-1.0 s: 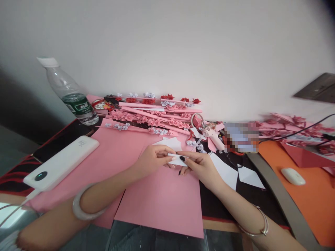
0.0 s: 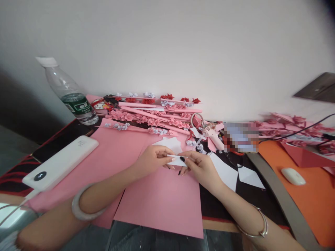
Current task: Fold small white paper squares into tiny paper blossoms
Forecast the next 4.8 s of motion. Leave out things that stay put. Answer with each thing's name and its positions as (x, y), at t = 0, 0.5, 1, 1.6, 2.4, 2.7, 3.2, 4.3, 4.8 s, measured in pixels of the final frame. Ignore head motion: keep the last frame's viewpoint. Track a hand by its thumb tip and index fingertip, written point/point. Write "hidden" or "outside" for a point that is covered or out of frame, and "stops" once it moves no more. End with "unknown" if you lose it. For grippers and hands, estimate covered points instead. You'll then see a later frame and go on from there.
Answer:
small white folded paper square: (177, 160) (176, 165) (176, 161) (175, 161) (179, 154) (178, 161) (180, 154) (178, 158) (178, 159)
left hand: (174, 159)/(176, 157) (174, 164)/(173, 166) (174, 160)/(172, 164) (174, 159)/(173, 161) (172, 155)/(173, 142) (175, 166)/(179, 156) (172, 154)/(179, 153) (173, 156)/(176, 152) (175, 159)/(174, 156)
right hand: (183, 158)/(176, 155) (181, 162)/(177, 164) (184, 161)/(178, 161) (183, 160)/(181, 164) (186, 155)/(190, 164) (184, 157)/(187, 167) (185, 157)/(187, 162) (188, 157)/(183, 153) (183, 159)/(179, 152)

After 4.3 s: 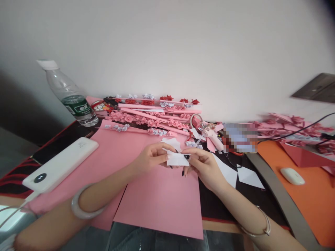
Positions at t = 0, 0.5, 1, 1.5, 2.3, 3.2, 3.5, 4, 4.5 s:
small white folded paper square: (177, 159) (177, 160) (176, 160) (176, 160) (174, 166) (175, 159) (175, 163) (175, 161) (177, 157)
left hand: (173, 156)/(175, 153) (174, 160)/(174, 156) (172, 160)/(176, 155) (173, 161)/(177, 157) (173, 166)/(173, 170) (171, 159)/(173, 159) (172, 159)/(173, 163) (170, 156)/(172, 160) (172, 163)/(175, 148)
right hand: (187, 157)/(182, 154) (183, 159)/(179, 152) (183, 159)/(177, 153) (184, 159)/(177, 154) (182, 164)/(174, 164) (184, 162)/(181, 161) (185, 163)/(182, 170) (186, 161)/(183, 167) (184, 158)/(187, 165)

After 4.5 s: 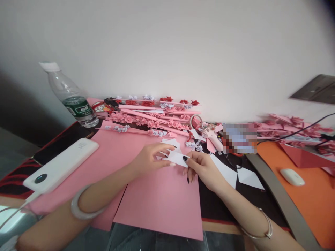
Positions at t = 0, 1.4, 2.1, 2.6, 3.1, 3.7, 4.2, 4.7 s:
small white folded paper square: (177, 158) (179, 161) (177, 158) (176, 159) (175, 152) (176, 151) (178, 156) (181, 152)
left hand: (172, 163)/(175, 149) (170, 158)/(175, 156) (170, 156)/(170, 159) (168, 154)/(174, 151) (168, 156)/(175, 150) (170, 153)/(169, 162) (168, 150)/(168, 165) (174, 154)/(174, 167)
right hand: (184, 159)/(187, 166) (188, 159)/(183, 156) (183, 163)/(182, 152) (187, 158)/(183, 153) (192, 156)/(185, 149) (186, 158)/(181, 166) (182, 165)/(182, 169) (189, 156)/(184, 166)

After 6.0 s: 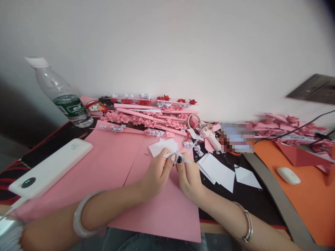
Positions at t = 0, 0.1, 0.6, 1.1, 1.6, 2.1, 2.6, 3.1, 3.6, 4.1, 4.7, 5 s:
small white folded paper square: (176, 156) (177, 156) (178, 156) (177, 157) (176, 153) (176, 156) (174, 154) (175, 156) (175, 156) (176, 159) (175, 165) (176, 166)
left hand: (173, 156)/(172, 164) (173, 157)/(174, 164) (173, 155)/(171, 165) (179, 159)/(181, 164) (177, 157)/(170, 145) (179, 159)/(177, 153) (177, 160)/(175, 149) (177, 163)/(175, 150) (173, 158)/(173, 149) (178, 164)/(176, 161) (171, 167)/(171, 174) (177, 171)/(171, 175)
right hand: (178, 160)/(177, 168) (178, 160)/(178, 167) (180, 159)/(178, 168) (181, 160)/(180, 170) (188, 154)/(186, 168) (184, 153)/(188, 165) (179, 158)/(181, 165) (180, 158)/(185, 168) (182, 153)/(184, 162) (181, 155)/(183, 162) (177, 164)/(179, 171) (178, 164)/(181, 174)

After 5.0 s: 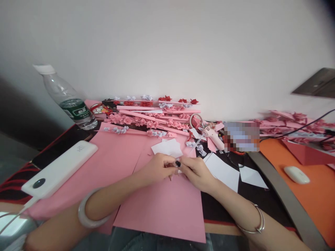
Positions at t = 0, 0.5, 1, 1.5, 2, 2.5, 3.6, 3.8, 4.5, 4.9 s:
small white folded paper square: (178, 166) (179, 163) (179, 158) (177, 159) (174, 162) (175, 168) stops
left hand: (180, 171)/(174, 175) (180, 163)/(177, 171) (178, 158)/(177, 164) (176, 159)/(174, 166) (173, 163)/(172, 168) (174, 169)/(173, 174) (178, 170)/(175, 175) (178, 171)/(175, 176) (180, 174)/(176, 178) (179, 171)/(175, 177)
right hand: (180, 164)/(184, 175) (182, 159)/(188, 169) (185, 156)/(183, 169) (181, 159)/(182, 160) (179, 164)/(174, 164) (179, 163)/(179, 167) (177, 164)/(181, 165) (176, 163)/(182, 161) (178, 162)/(184, 173) (179, 163)/(183, 174)

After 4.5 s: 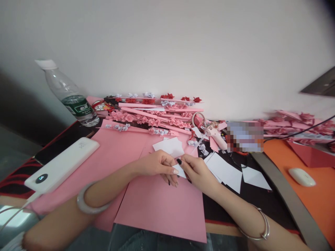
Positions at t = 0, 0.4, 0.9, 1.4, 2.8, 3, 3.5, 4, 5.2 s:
small white folded paper square: (180, 169) (179, 167) (178, 160) (178, 155) (179, 160) (179, 160) (179, 159) (177, 159) (177, 158)
left hand: (181, 173)/(177, 177) (180, 170)/(177, 176) (180, 165)/(178, 166) (178, 157)/(175, 161) (179, 161)/(179, 166) (179, 162)/(179, 167) (179, 161)/(180, 166) (178, 158)/(180, 165) (178, 157)/(179, 164)
right hand: (179, 160)/(185, 172) (181, 162)/(184, 174) (185, 157)/(186, 168) (184, 156)/(186, 167) (185, 156)/(182, 149) (184, 157)/(183, 153) (184, 157)/(181, 151) (186, 156)/(178, 154) (188, 158)/(178, 158)

